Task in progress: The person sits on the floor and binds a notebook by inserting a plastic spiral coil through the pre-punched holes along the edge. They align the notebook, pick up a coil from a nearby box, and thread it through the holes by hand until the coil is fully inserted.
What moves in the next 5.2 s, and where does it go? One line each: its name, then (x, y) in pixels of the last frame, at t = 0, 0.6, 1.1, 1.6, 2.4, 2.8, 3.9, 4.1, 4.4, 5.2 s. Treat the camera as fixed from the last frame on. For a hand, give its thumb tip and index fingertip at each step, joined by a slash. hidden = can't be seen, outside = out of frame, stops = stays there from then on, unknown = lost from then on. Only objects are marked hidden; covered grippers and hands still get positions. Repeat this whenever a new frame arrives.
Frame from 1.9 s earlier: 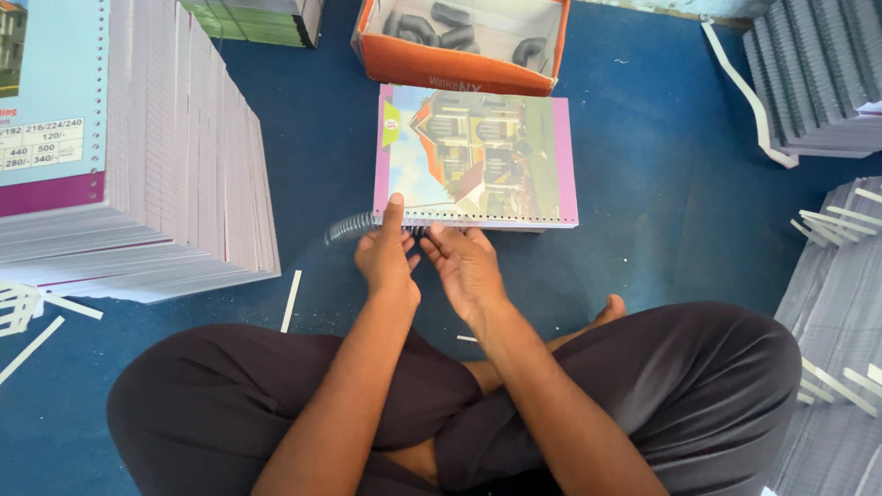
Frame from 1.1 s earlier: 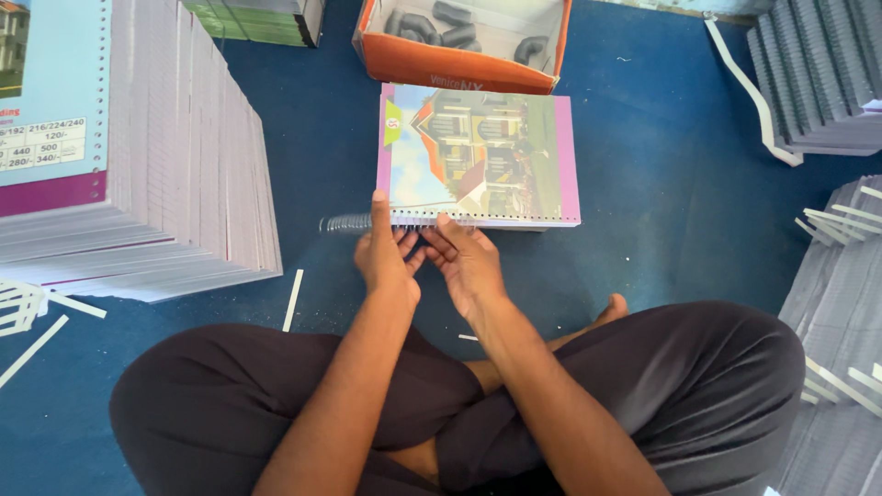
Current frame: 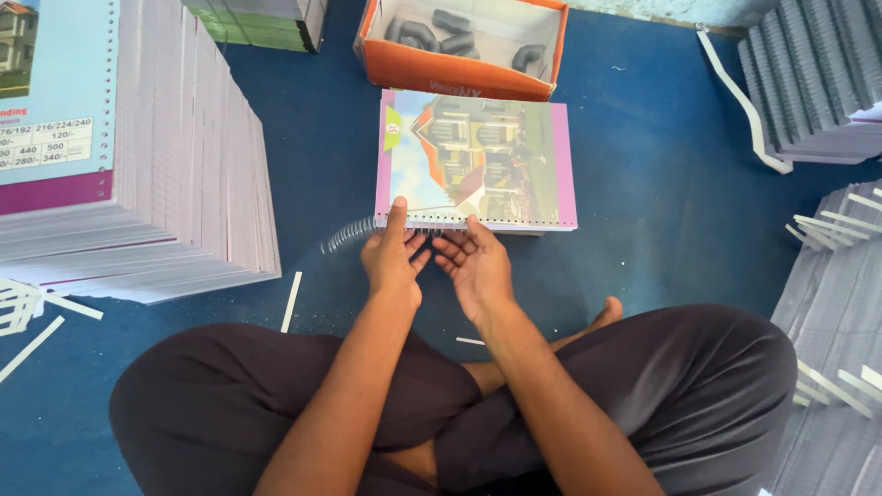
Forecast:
right hand: (475, 215)/(455, 222) (473, 206)/(454, 235) (474, 218)/(456, 224) (458, 224)/(463, 228) (452, 227)/(451, 220) (461, 210)/(449, 227) (472, 220)/(456, 228) (474, 213)/(454, 236) (477, 213)/(452, 234) (473, 204)/(459, 225)

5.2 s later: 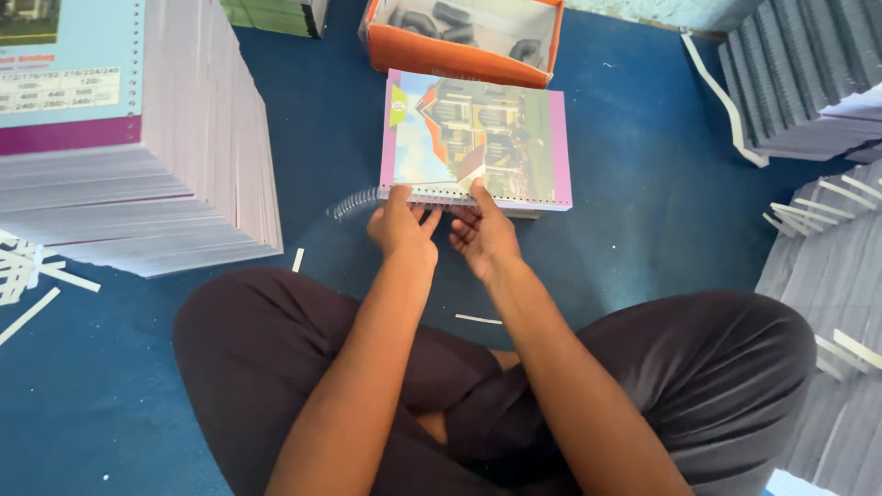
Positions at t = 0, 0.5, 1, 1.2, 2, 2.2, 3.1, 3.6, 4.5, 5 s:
left hand: (405, 184)/(410, 187) (412, 171)/(418, 181) (431, 180)/(424, 199) (414, 183)/(418, 185) (442, 191)/(436, 190) (438, 181)/(432, 190) (407, 173)/(414, 193) (399, 169)/(406, 199) (423, 175)/(427, 187) (417, 183)/(412, 184)
right hand: (478, 181)/(463, 203) (461, 192)/(458, 200) (479, 194)/(458, 198) (482, 191)/(457, 205) (469, 182)/(455, 203) (461, 191)/(453, 194) (456, 197)/(459, 192) (461, 192)/(450, 198) (491, 193)/(464, 208) (493, 186)/(466, 214)

